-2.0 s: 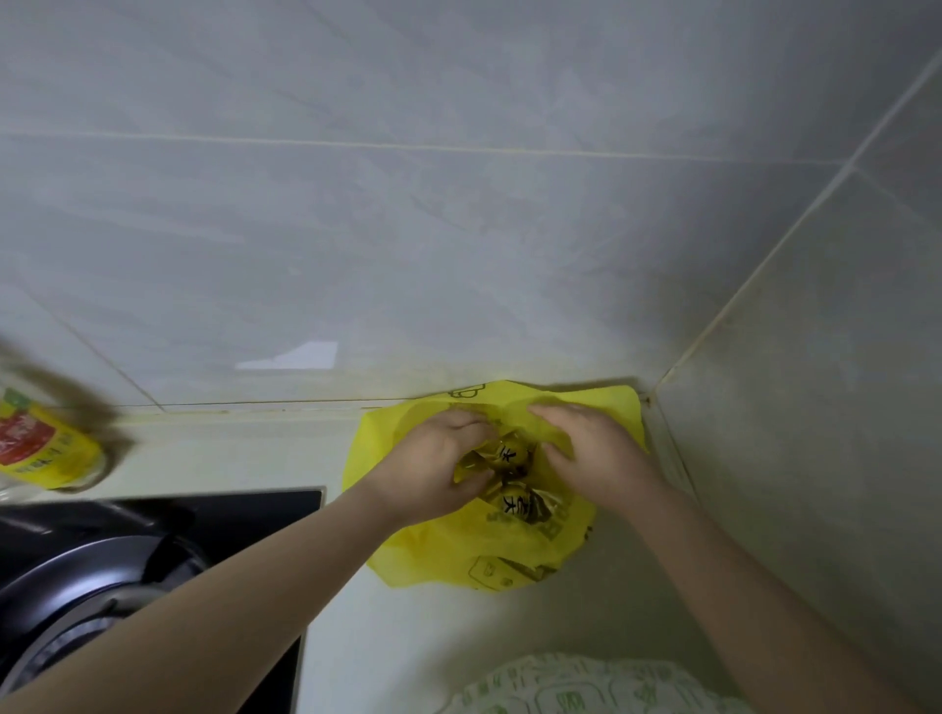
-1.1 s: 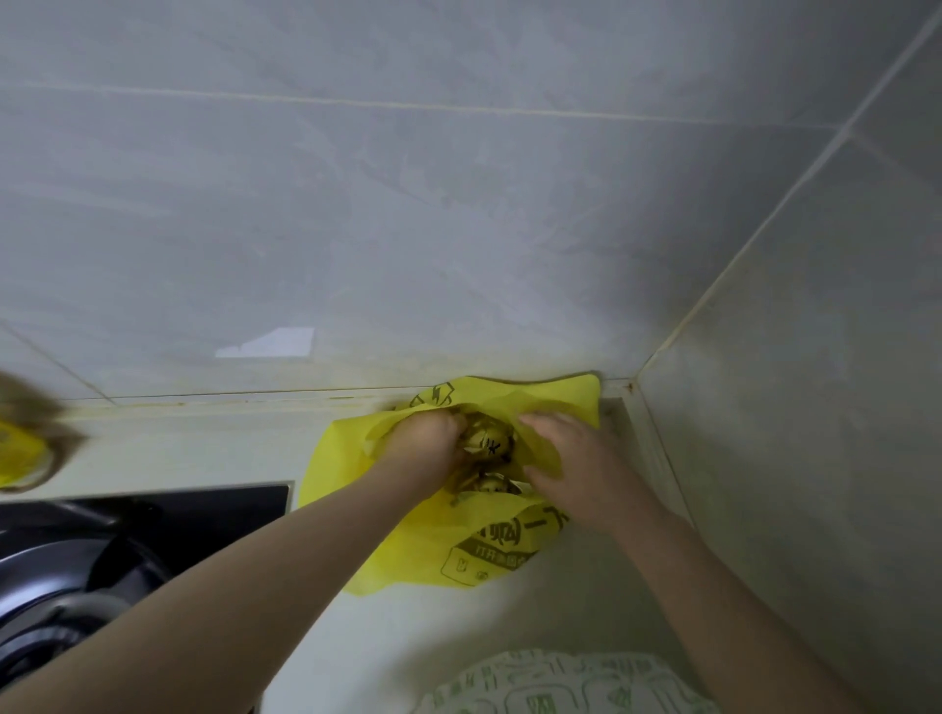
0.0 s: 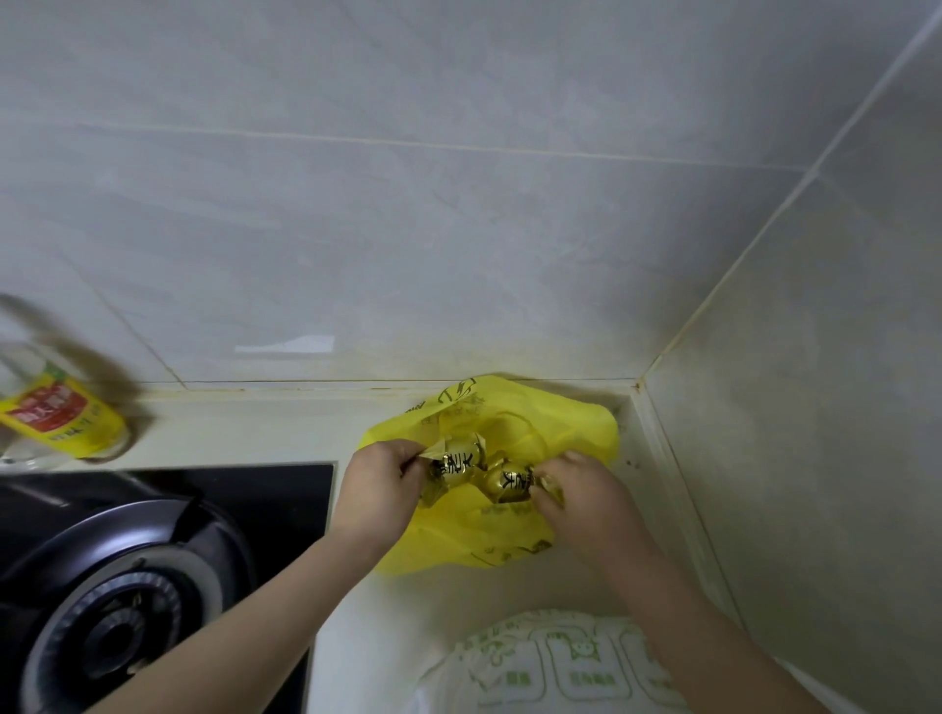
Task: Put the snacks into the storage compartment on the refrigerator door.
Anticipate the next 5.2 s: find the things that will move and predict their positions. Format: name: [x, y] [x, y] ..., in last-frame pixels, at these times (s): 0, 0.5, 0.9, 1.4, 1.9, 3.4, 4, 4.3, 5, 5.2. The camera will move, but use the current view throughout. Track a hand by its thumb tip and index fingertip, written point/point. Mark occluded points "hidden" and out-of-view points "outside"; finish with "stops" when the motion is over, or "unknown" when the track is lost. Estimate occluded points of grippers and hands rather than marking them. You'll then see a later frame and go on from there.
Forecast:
gold foil snack packet: [455, 464] [450, 510] [445, 500] [423, 472] [317, 493] hidden hidden hidden hidden hidden
gold foil snack packet: [511, 480] [507, 486] [510, 484] [515, 444] [503, 390] hidden hidden hidden hidden hidden
left hand: [412, 458]/[417, 480] [411, 503]/[399, 526] [399, 497]/[396, 519] [378, 473]/[384, 517] [244, 504]/[272, 523] unknown
right hand: [530, 481]/[533, 476] [503, 512]/[511, 456] [495, 507]/[514, 476] [504, 482]/[533, 410] [466, 431]/[521, 345] unknown

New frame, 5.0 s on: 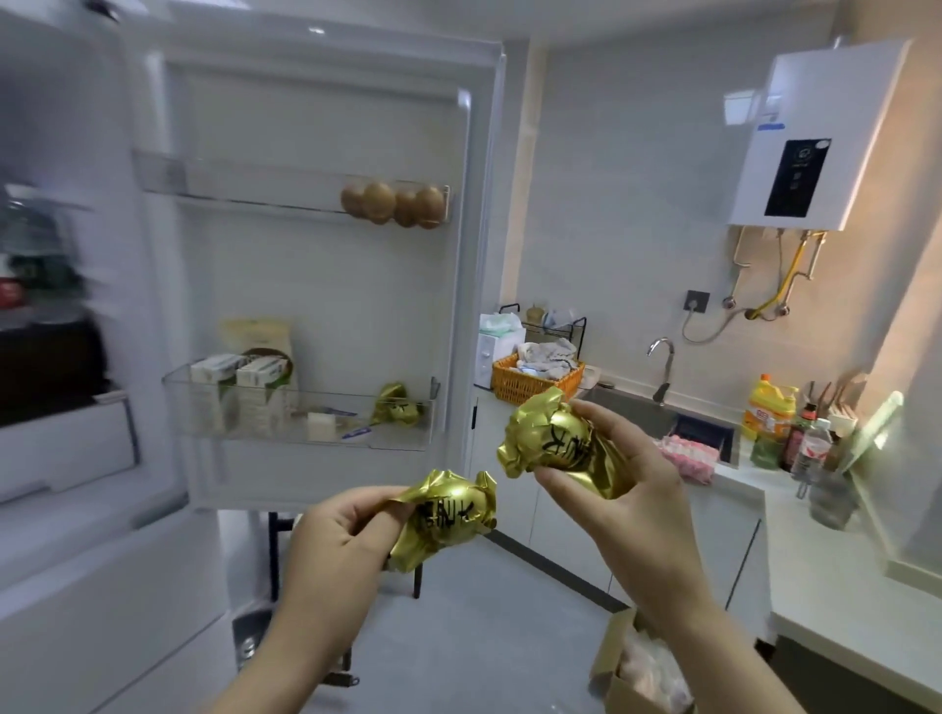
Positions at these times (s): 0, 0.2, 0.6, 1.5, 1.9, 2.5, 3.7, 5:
gold foil snack packet: [445, 514] [408, 472] [374, 404] [352, 369] [370, 405] [389, 436] [393, 450] [393, 450]
gold foil snack packet: [558, 442] [508, 409] [466, 357] [425, 381] [429, 381] [426, 384] [386, 409] [401, 423]
left hand: [412, 497]/[437, 495] [377, 454]/[398, 443] [349, 388]/[370, 376] [336, 346]/[333, 364] [367, 371]/[361, 383] [382, 392]/[373, 412] [313, 345]/[319, 371] [353, 368]/[356, 365]
right hand: [536, 479]/[566, 406] [484, 435]/[509, 373] [448, 368]/[466, 324] [401, 378]/[420, 351] [405, 376]/[422, 350] [403, 377]/[421, 349] [355, 392]/[370, 366] [449, 344]/[449, 341]

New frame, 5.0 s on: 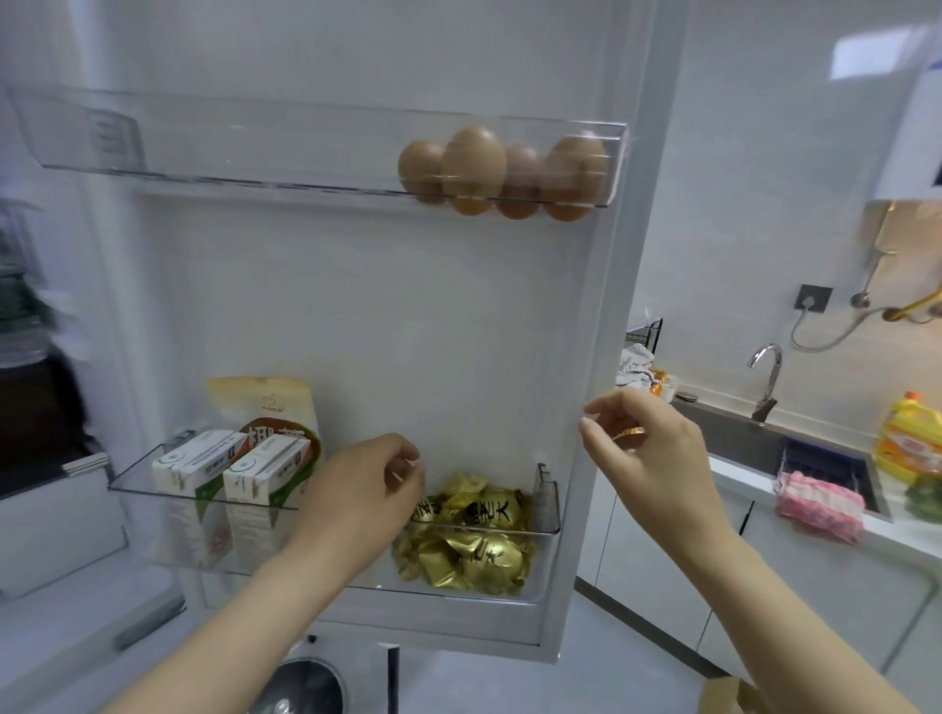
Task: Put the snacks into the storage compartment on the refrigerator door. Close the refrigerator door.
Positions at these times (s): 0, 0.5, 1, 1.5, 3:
white refrigerator door: [375, 302] [384, 312] [379, 345] [234, 451] outside
left hand: [421, 459]/[424, 451] [521, 488]/[507, 495] [433, 642]/[456, 613] unknown
right hand: [584, 420]/[584, 416] [583, 440]/[591, 385] [570, 565]/[590, 501] outside outside

